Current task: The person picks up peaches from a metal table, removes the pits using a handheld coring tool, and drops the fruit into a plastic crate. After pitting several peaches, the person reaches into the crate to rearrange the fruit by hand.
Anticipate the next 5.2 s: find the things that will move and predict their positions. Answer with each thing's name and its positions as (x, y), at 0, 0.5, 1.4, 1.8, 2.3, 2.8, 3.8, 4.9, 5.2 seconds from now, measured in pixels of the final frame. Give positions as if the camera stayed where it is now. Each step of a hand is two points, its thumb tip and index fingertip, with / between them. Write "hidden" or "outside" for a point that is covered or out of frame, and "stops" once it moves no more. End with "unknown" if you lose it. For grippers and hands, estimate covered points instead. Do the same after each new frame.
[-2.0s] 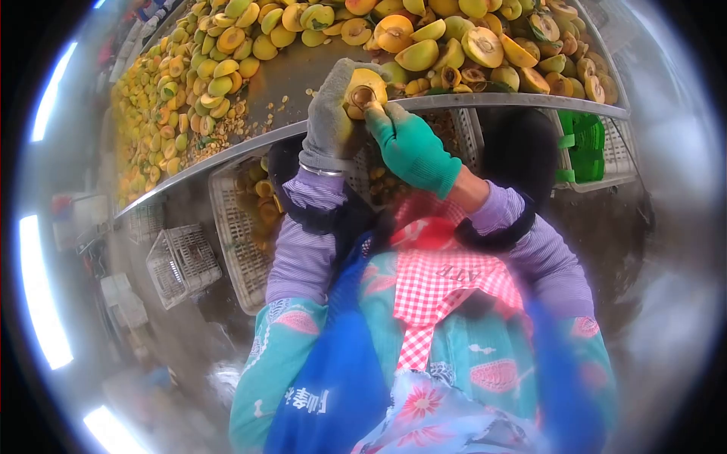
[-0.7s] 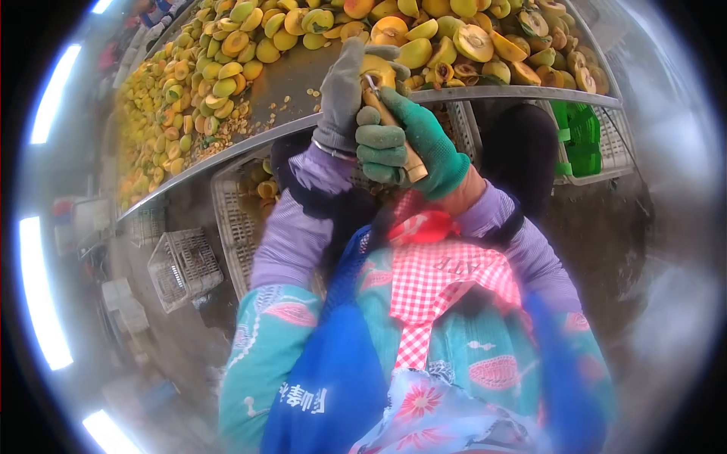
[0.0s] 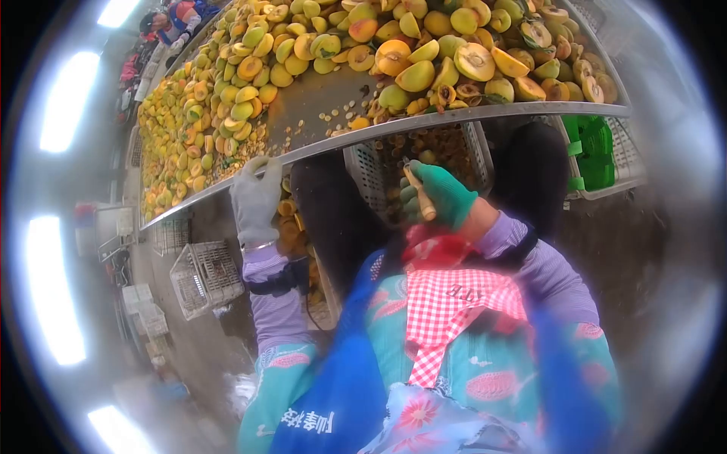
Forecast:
wooden-handled coring tool: (419, 192) (440, 127) (390, 133) (390, 137) (397, 138) (410, 173) (364, 231) (392, 96) (384, 110)
yellow-green peach half: (416, 76) (397, 82) (384, 123) (391, 123) (397, 121) (406, 117) (332, 176) hidden hidden
orange peach half: (393, 57) (393, 57) (393, 57) (393, 57) (393, 57) (393, 57) (393, 57) (372, 80) (371, 97)
left hand: (276, 152)/(272, 153) (379, 78)/(389, 53) (375, 100)/(388, 96) (372, 91)/(391, 95) (376, 93)/(402, 94) (400, 90)/(406, 92) (294, 146)/(333, 141) (362, 60)/(374, 56) (366, 78)/(375, 71)
right hand: (408, 156)/(403, 181) (430, 85)/(428, 111) (390, 135)/(389, 152) (389, 138)/(387, 152) (397, 139)/(388, 152) (405, 130)/(387, 157) (343, 196)/(345, 233) (389, 97)/(401, 106) (380, 113)/(393, 126)

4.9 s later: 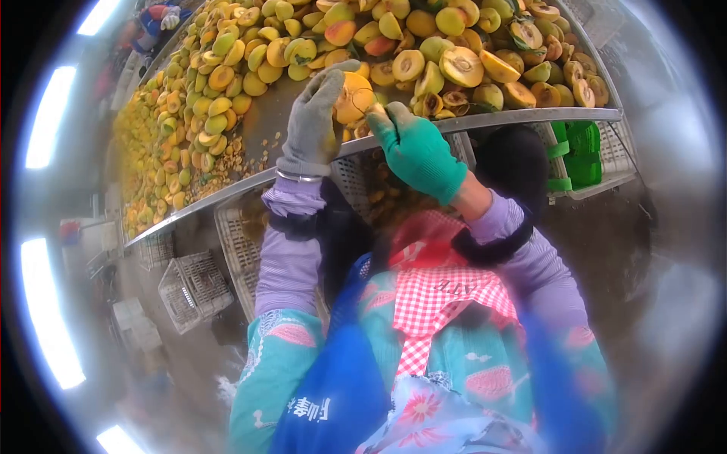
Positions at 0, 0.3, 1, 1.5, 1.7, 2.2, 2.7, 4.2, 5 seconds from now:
wooden-handled coring tool: (376, 112) (367, 130) (380, 188) (381, 193) (354, 219) (431, 173) (385, 149) (425, 193) (424, 185)
orange peach half: (353, 98) (354, 121) (370, 133) (363, 139) (311, 163) hidden hidden hidden hidden
green-skinned peach half: (377, 113) (377, 113) (377, 113) (377, 113) (377, 113) (381, 101) (372, 140) (407, 160) (411, 137)
left hand: (342, 75)/(355, 69) (348, 99)/(357, 88) (365, 93)/(385, 113) (335, 99)/(381, 111) (277, 137)/(313, 126) (373, 109)/(383, 85) (379, 118)/(382, 107) (412, 109)/(427, 133) (425, 91)/(436, 121)
right hand: (373, 116)/(385, 122) (363, 135)/(378, 144) (366, 145)/(361, 183) (371, 151)/(367, 192) (347, 180)/(347, 227) (431, 135)/(416, 159) (385, 153)/(378, 158) (419, 157)/(417, 189) (419, 135)/(406, 178)

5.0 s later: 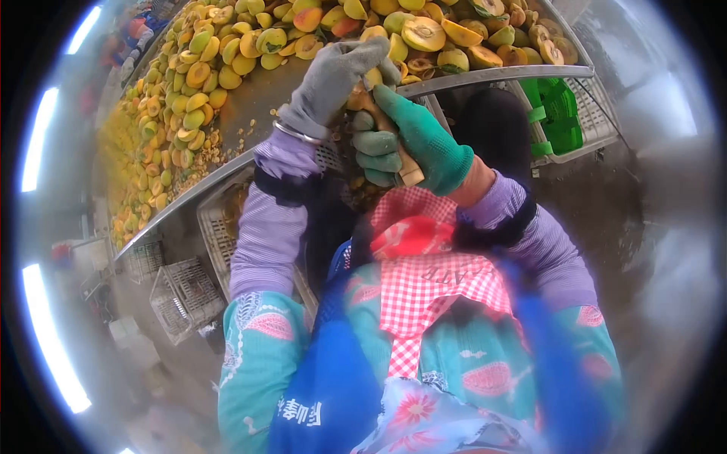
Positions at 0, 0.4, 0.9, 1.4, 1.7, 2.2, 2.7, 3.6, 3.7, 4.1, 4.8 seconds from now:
wooden-handled coring tool: (387, 131) (379, 136) (349, 143) (347, 120) (347, 85) (338, 68) (322, 63) (330, 90) (332, 106) (359, 125) (379, 160)
green-skinned peach half: (368, 82) (370, 82) (316, 94) hidden hidden hidden hidden hidden hidden hidden hidden
green-skinned peach half: (270, 40) (270, 40) (270, 40) (270, 40) (269, 39) (302, 53) (282, 64) (318, 67) (321, 73) (343, 73) hidden
left hand: (381, 43)/(397, 73) (369, 41)/(390, 68) (299, 54)/(334, 74) (255, 68)/(241, 63) (275, 53)/(273, 32) (304, 45)/(311, 53) (270, 47)/(286, 46) (326, 48)/(322, 43) (323, 41)/(327, 47) (348, 31)/(369, 65) (314, 88)/(302, 82)
right hand: (378, 83)/(367, 124) (368, 91)/(356, 123) (335, 102)/(334, 139) (333, 82)/(330, 116) (337, 45)/(332, 77) (333, 40)/(339, 53) (319, 60)/(330, 68) (328, 72)/(322, 101) (333, 80)/(324, 112) (354, 81)/(337, 113) (364, 124)/(358, 156)

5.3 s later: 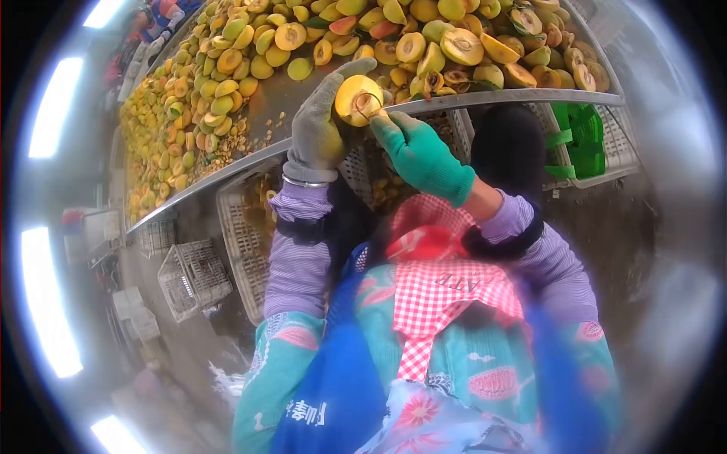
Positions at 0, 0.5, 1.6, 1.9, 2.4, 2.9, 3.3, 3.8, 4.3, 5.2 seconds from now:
wooden-handled coring tool: (376, 116) (378, 119) (400, 165) (407, 159) (392, 171) (407, 181) (387, 119) (350, 113) (356, 126) (387, 170)
green-skinned peach half: (359, 100) (369, 109) (364, 118) (395, 107) (377, 112) hidden hidden hidden hidden hidden
green-skinned peach half: (300, 69) (300, 69) (300, 69) (300, 69) (300, 69) (300, 69) (293, 78) (340, 101) (349, 113) (352, 129)
left hand: (367, 100)/(368, 70) (345, 75)/(386, 80) (416, 93)/(411, 121) (395, 72)/(419, 95) (349, 68)/(397, 91) (253, 132)/(245, 137) (295, 70)/(302, 61) (346, 88)/(346, 72) (346, 77)/(369, 97) (389, 79)/(390, 112)
right hand: (376, 119)/(375, 133) (376, 124)/(373, 140) (396, 117)/(386, 148) (397, 112)/(384, 141) (383, 125)/(375, 156) (394, 146)/(387, 170) (379, 102)/(377, 126) (346, 115)/(360, 121) (350, 136)/(356, 141) (374, 123)/(372, 162)

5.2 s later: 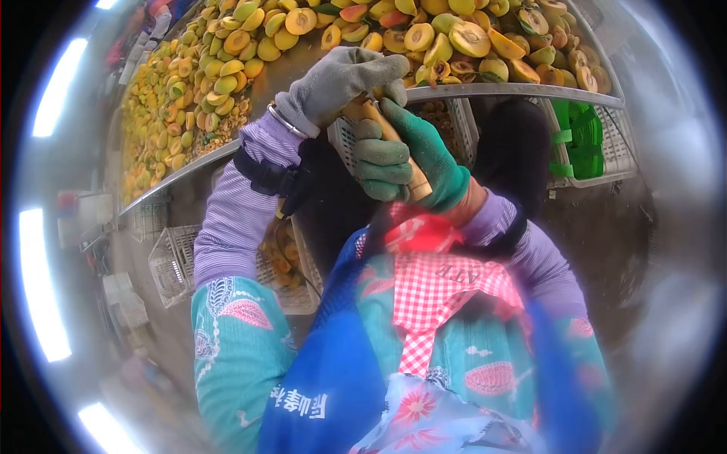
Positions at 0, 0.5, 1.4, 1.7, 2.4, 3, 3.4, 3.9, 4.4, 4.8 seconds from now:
wooden-handled coring tool: (394, 143) (361, 159) (375, 83) (365, 93) (365, 92) (388, 136) (384, 139) (405, 128) (364, 96) (367, 107)
green-skinned peach half: (361, 102) (336, 108) hidden hidden hidden hidden hidden hidden hidden hidden
small orange peach half: (331, 37) (331, 37) (339, 53) (343, 78) (361, 77) (386, 73) (342, 94) hidden hidden hidden
yellow peach half: (300, 20) (300, 20) (300, 20) (300, 20) (300, 20) (300, 20) (300, 20) (316, 31) (355, 84) (366, 83)
left hand: (401, 57)/(400, 90) (321, 54)/(354, 98) (345, 46)/(347, 40) (352, 64)/(353, 58) (331, 54)/(361, 54) (386, 42)/(401, 62) (321, 68)/(356, 69) (326, 29)/(301, 26) (355, 74)/(358, 60) (348, 55)/(365, 60)
right hand: (383, 97)/(381, 132) (343, 115)/(336, 152) (371, 81)/(376, 93) (363, 93)/(363, 112) (364, 93)/(361, 115) (383, 87)/(369, 124) (381, 97)/(375, 133) (401, 89)/(386, 113) (364, 96)/(372, 106) (366, 100)/(364, 120)

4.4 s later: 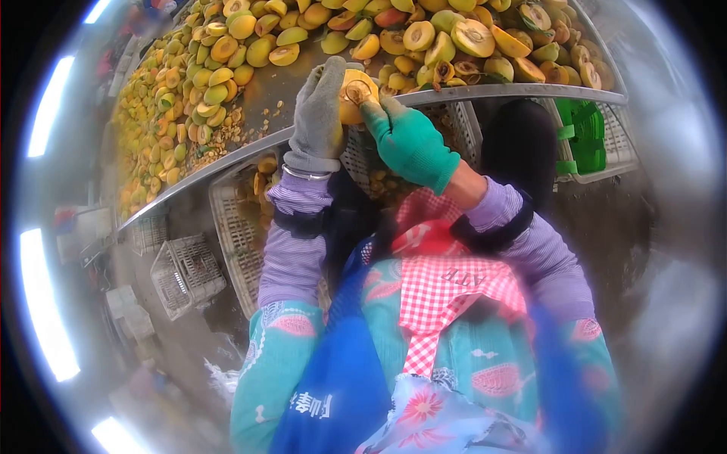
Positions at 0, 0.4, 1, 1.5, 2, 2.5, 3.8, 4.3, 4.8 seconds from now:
wooden-handled coring tool: (366, 104) (371, 118) (414, 154) (421, 162) (362, 82) (353, 106) (408, 174) (419, 155) (419, 154)
yellow peach half: (357, 94) (369, 94) (392, 101) hidden hidden hidden hidden hidden hidden
yellow peach half: (284, 54) (284, 54) (284, 54) (284, 54) (304, 62) (340, 96) (388, 121) (404, 84) (408, 111)
left hand: (356, 83)/(358, 67) (349, 63)/(367, 67) (402, 53)/(419, 81) (258, 126)/(251, 134) (307, 55)/(305, 48) (311, 64)/(343, 60) (371, 73)/(397, 94) (388, 35)/(407, 58) (429, 95)/(427, 106)
right hand: (367, 106)/(375, 114) (371, 112)/(367, 131) (407, 105)/(404, 138) (408, 124)/(399, 155) (355, 84)/(367, 101) (350, 113)/(363, 124) (388, 130)/(382, 162) (404, 93)/(395, 141) (411, 105)/(397, 142)

